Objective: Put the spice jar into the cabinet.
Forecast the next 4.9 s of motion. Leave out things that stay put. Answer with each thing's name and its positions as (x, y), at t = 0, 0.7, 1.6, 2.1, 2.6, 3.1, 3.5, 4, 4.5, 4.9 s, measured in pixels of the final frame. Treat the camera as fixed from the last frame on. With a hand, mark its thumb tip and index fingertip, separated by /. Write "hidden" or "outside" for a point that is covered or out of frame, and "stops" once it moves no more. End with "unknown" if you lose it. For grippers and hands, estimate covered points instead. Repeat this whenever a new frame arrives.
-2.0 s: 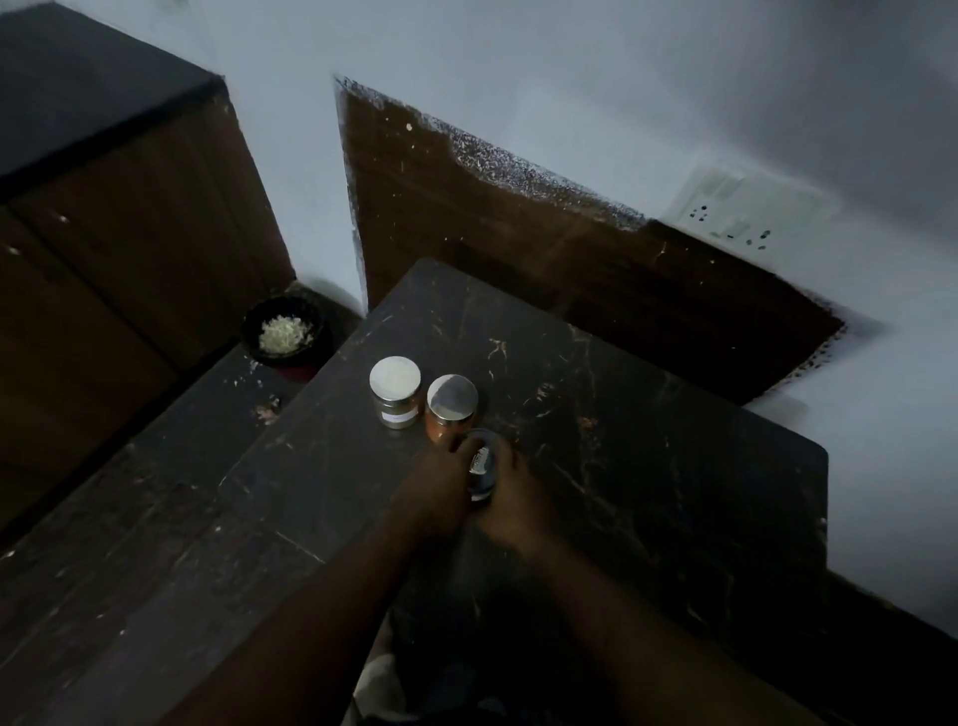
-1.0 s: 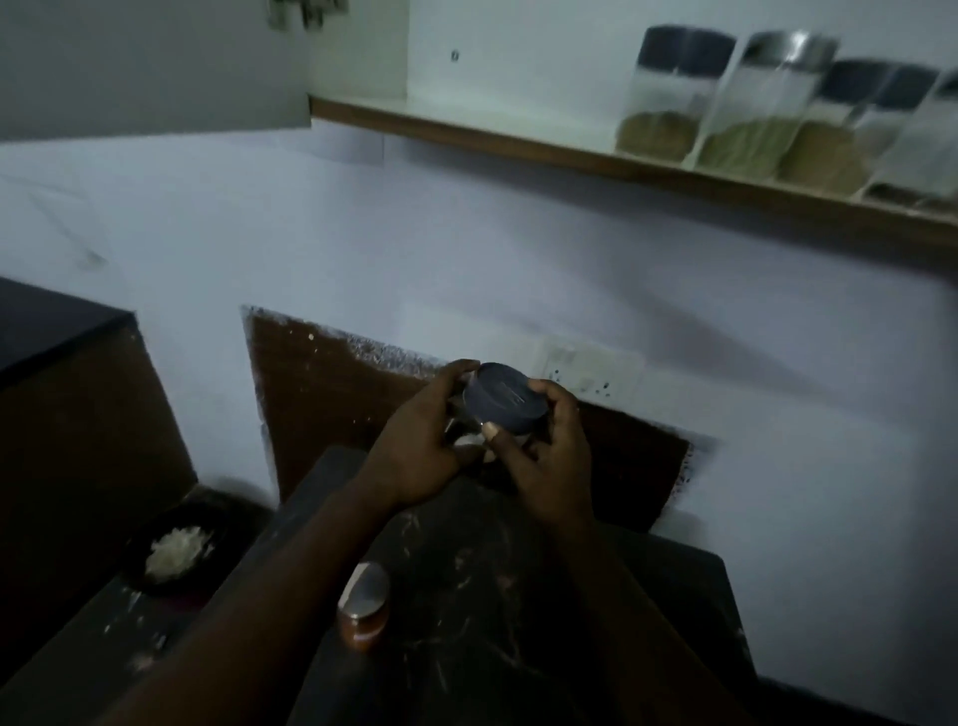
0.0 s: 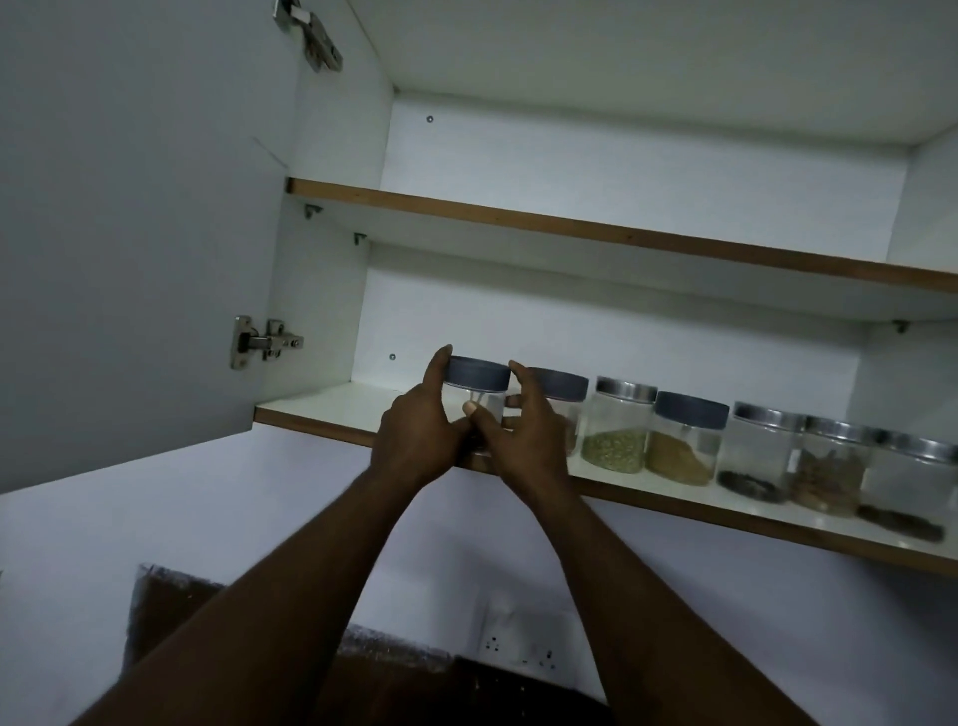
steel-lidded jar of red chilli powder: outside outside outside outside outside outside (350, 662) (385, 408) (388, 376) (419, 374)
left hand: (476, 416)/(441, 346) (477, 419)/(440, 411) outside outside outside outside (394, 650)/(340, 582) (408, 407)/(364, 351) (401, 380)/(380, 342) (426, 376)/(403, 349)
right hand: (470, 403)/(514, 363) (480, 412)/(509, 410) outside outside outside outside (325, 699)/(396, 591) (358, 451)/(414, 359) (393, 396)/(424, 332) (415, 404)/(450, 331)

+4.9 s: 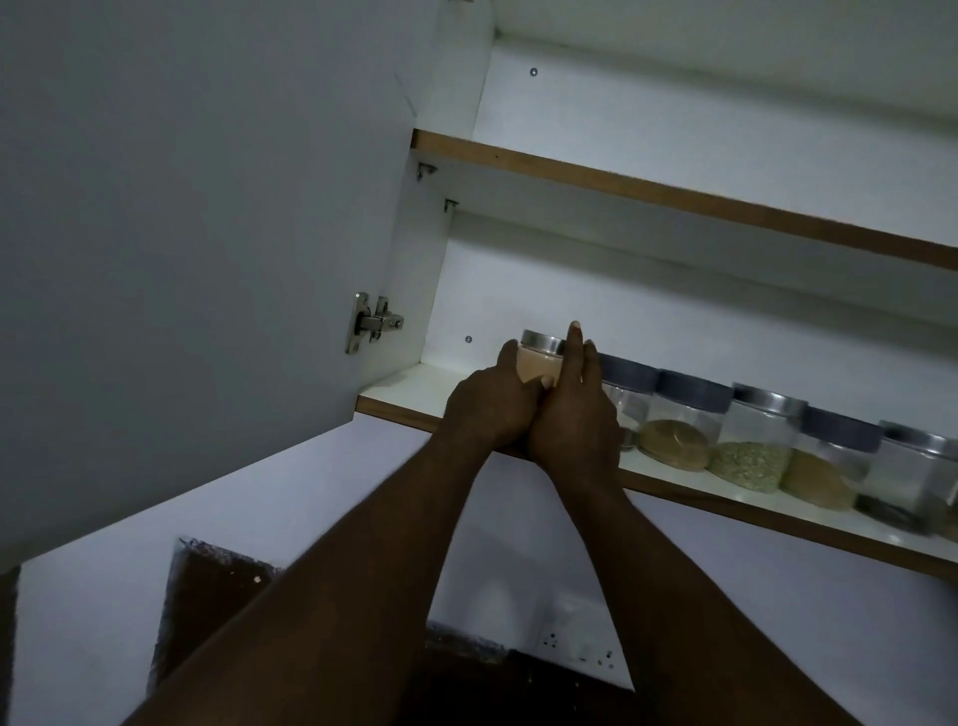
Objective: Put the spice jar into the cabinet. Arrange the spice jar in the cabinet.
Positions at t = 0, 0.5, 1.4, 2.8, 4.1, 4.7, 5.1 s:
steel-lidded jar of cinnamon bark: hidden hidden outside (474, 471) (463, 361) (451, 359) (451, 359)
left hand: (546, 372)/(510, 338) (516, 425)/(492, 384) outside (482, 491)/(457, 404) (464, 378)/(425, 366) (460, 358)/(406, 342) (426, 395)/(391, 354)
right hand: (530, 402)/(581, 324) (507, 406)/(548, 368) outside (505, 464)/(526, 429) (486, 380)/(497, 379) (530, 444)/(540, 440) (670, 491)/(678, 486)

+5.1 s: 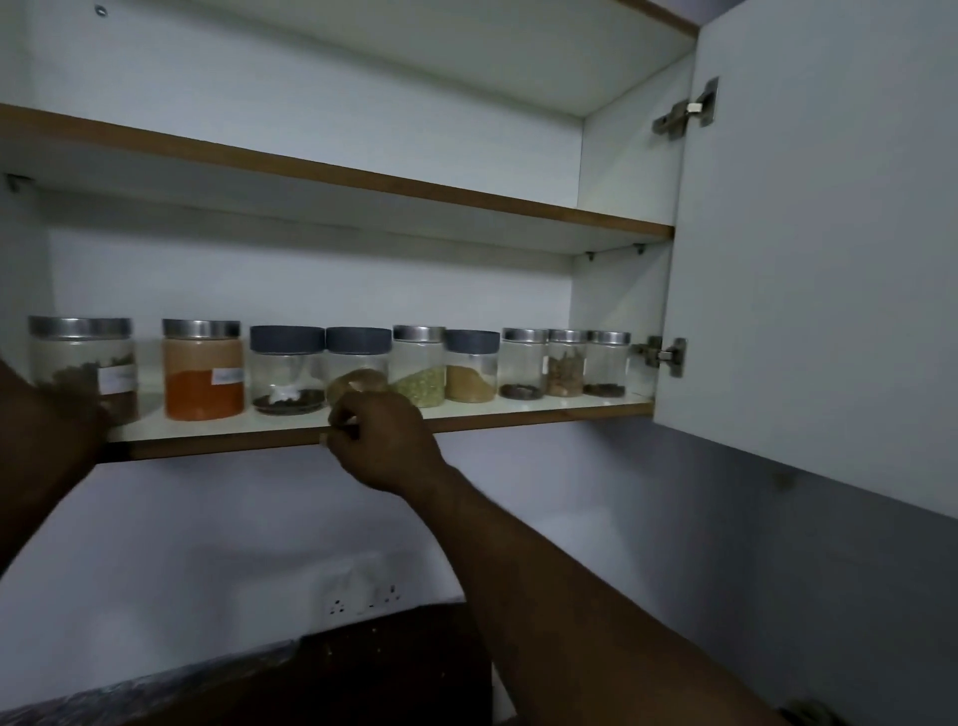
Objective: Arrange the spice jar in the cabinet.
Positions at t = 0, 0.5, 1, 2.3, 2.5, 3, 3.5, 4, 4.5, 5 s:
steel-lidded jar of cloves: (606, 364) (606, 364) (606, 364) (583, 358) (580, 358) (572, 356) (552, 348) (557, 347) (563, 354) (577, 356)
steel-lidded jar of cinnamon pieces: (564, 362) (564, 362) (564, 362) (564, 362) (564, 362) (564, 362) (564, 362) (564, 362) (534, 335) (547, 344)
left hand: (43, 424)/outside (497, 385)/(486, 334) (622, 381)/(614, 346) (590, 376)/(563, 317) (586, 380)/(555, 317) (576, 372)/(559, 327) (572, 389)/(560, 358) (574, 380)/(558, 353) (542, 360)/(525, 313) (542, 361)/(523, 323)
right hand: (337, 431)/(347, 424) (528, 376)/(533, 383) (626, 381)/(629, 367) (584, 366)/(594, 320) (583, 368)/(594, 325) (573, 366)/(586, 329) (565, 360)/(570, 318) (559, 358)/(570, 323) (558, 356)/(571, 328) (574, 357)/(586, 327)

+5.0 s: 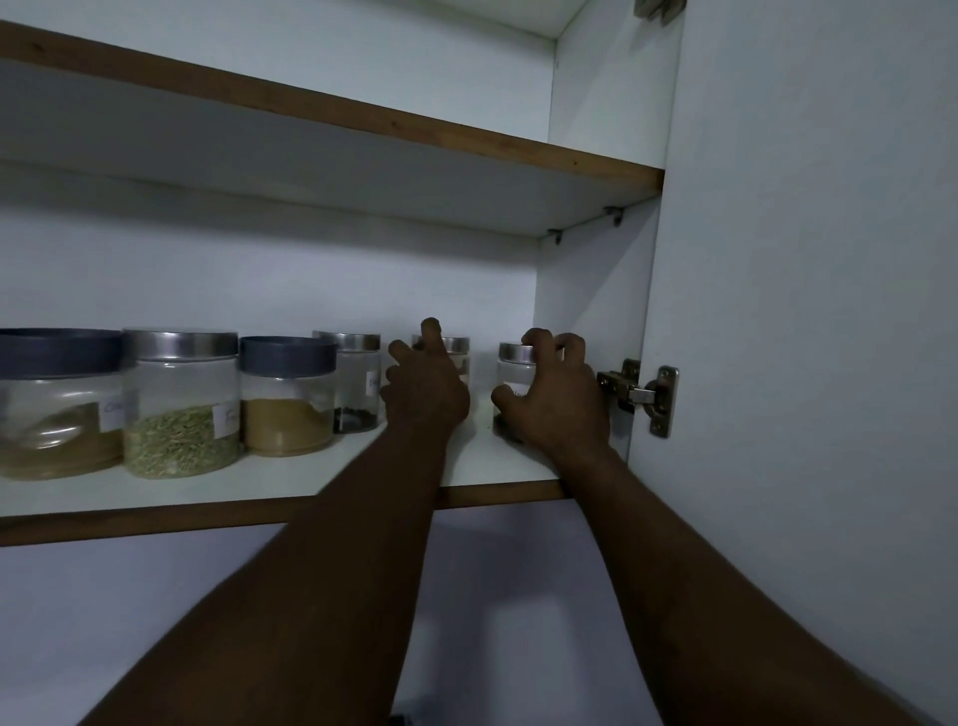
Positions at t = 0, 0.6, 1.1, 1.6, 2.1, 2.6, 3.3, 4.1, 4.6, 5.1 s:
steel-lidded jar of cinnamon pieces: (451, 367) (471, 383) (477, 388) (476, 389) (474, 388) stops
steel-lidded jar of black pepper: (353, 382) (353, 382) (353, 382) (353, 382) (353, 382) (353, 382) (348, 381) (367, 383) (378, 384) (361, 374)
left hand: (463, 390)/(434, 333) (493, 405)/(450, 336) (479, 402)/(447, 328) (497, 412)/(438, 326) (492, 414)/(421, 326) (368, 421)/(343, 407) (371, 423)/(317, 376) (376, 428)/(342, 383) (382, 431)/(353, 373) (335, 451)/(310, 455)
right hand: (500, 388)/(528, 341) (492, 398)/(549, 331) (502, 400)/(563, 328) (500, 400)/(564, 330) (499, 394)/(564, 316) (505, 383)/(553, 316) (358, 421)/(405, 349) (383, 412)/(427, 369) (395, 409)/(437, 367) (347, 425)/(375, 421)

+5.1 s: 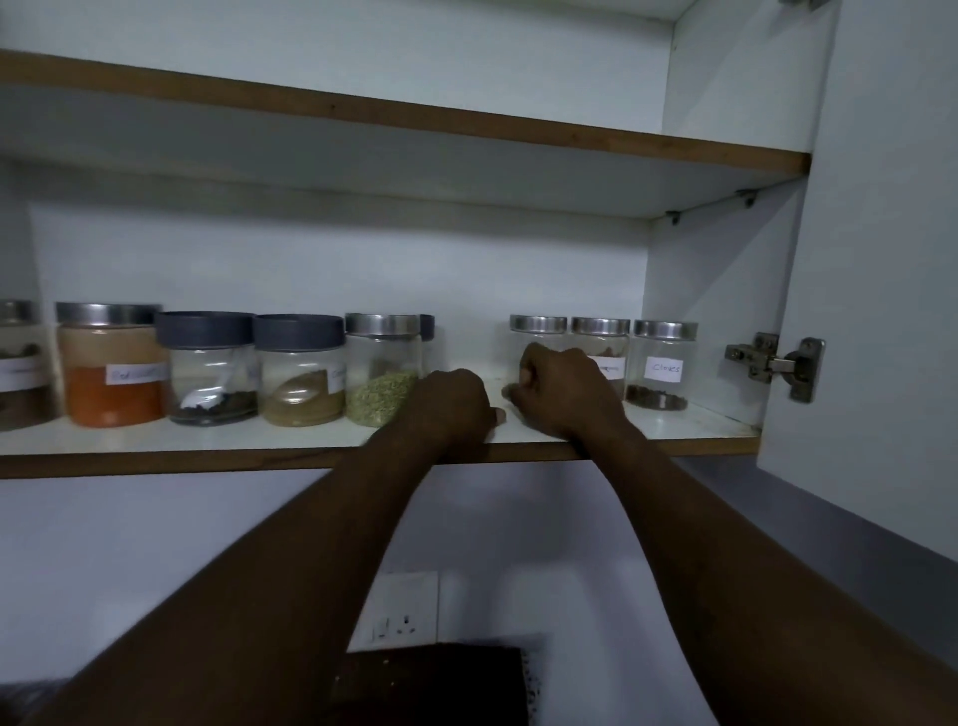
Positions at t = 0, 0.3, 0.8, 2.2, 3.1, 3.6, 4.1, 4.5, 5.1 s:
grey-lidded jar of garam masala: (427, 344) (427, 344) (410, 346) (463, 356) (466, 357) (456, 350) stops
steel-lidded jar of green fennel seeds: (383, 368) (383, 368) (383, 368) (383, 368) (383, 368) (383, 368) (383, 368) (344, 352) (396, 354)
left hand: (500, 411)/(474, 415) (423, 400)/(412, 397) (451, 376)/(385, 353) (468, 389)/(428, 361) (460, 386)/(433, 362) (439, 399)/(396, 393) (326, 393)/(306, 388) (349, 397)/(318, 357) (384, 392)/(360, 343)
right hand: (505, 391)/(528, 387) (444, 400)/(461, 394) (447, 398)/(482, 354) (462, 382)/(494, 349) (484, 384)/(503, 357) (448, 387)/(470, 394) (366, 398)/(384, 368) (344, 395)/(375, 330) (397, 378)/(434, 339)

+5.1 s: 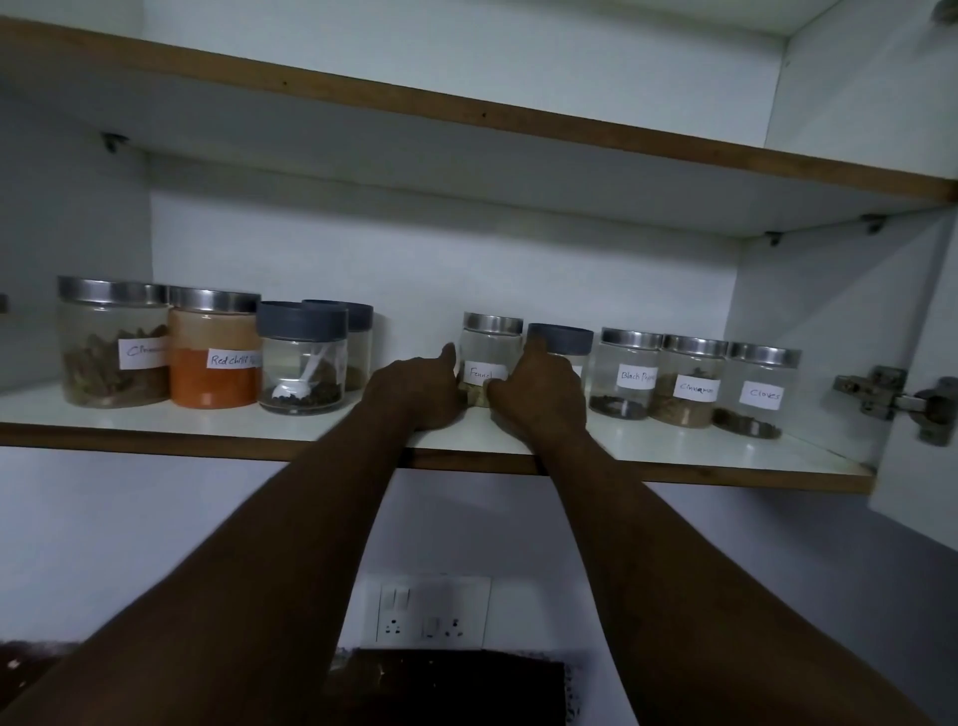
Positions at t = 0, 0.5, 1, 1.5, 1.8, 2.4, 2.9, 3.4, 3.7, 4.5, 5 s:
steel-lidded jar of green fennel seeds: (489, 359) (485, 355) (486, 356) (494, 357) (498, 359) (501, 358) (504, 338) stops
grey-lidded jar of coriander powder: (356, 346) (356, 346) (356, 346) (356, 346) (356, 346) (356, 346) (356, 346) (338, 325) (384, 327) (417, 350) (436, 355)
left hand: (475, 397)/(450, 346) (479, 396)/(442, 350) (483, 397)/(445, 350) (484, 399)/(457, 347) (481, 401)/(460, 347) (477, 405)/(457, 335) (412, 368)/(393, 312) (386, 364)/(360, 305) (401, 350)/(366, 304) (442, 351)/(393, 306) (445, 375)/(393, 304)
right hand: (492, 384)/(528, 347) (476, 387)/(518, 350) (486, 383)/(528, 348) (487, 387)/(515, 369) (500, 385)/(522, 371) (512, 385)/(527, 373) (450, 392)/(469, 397) (449, 392)/(469, 399) (450, 392)/(468, 399) (451, 391)/(466, 396) (465, 388)/(465, 382)

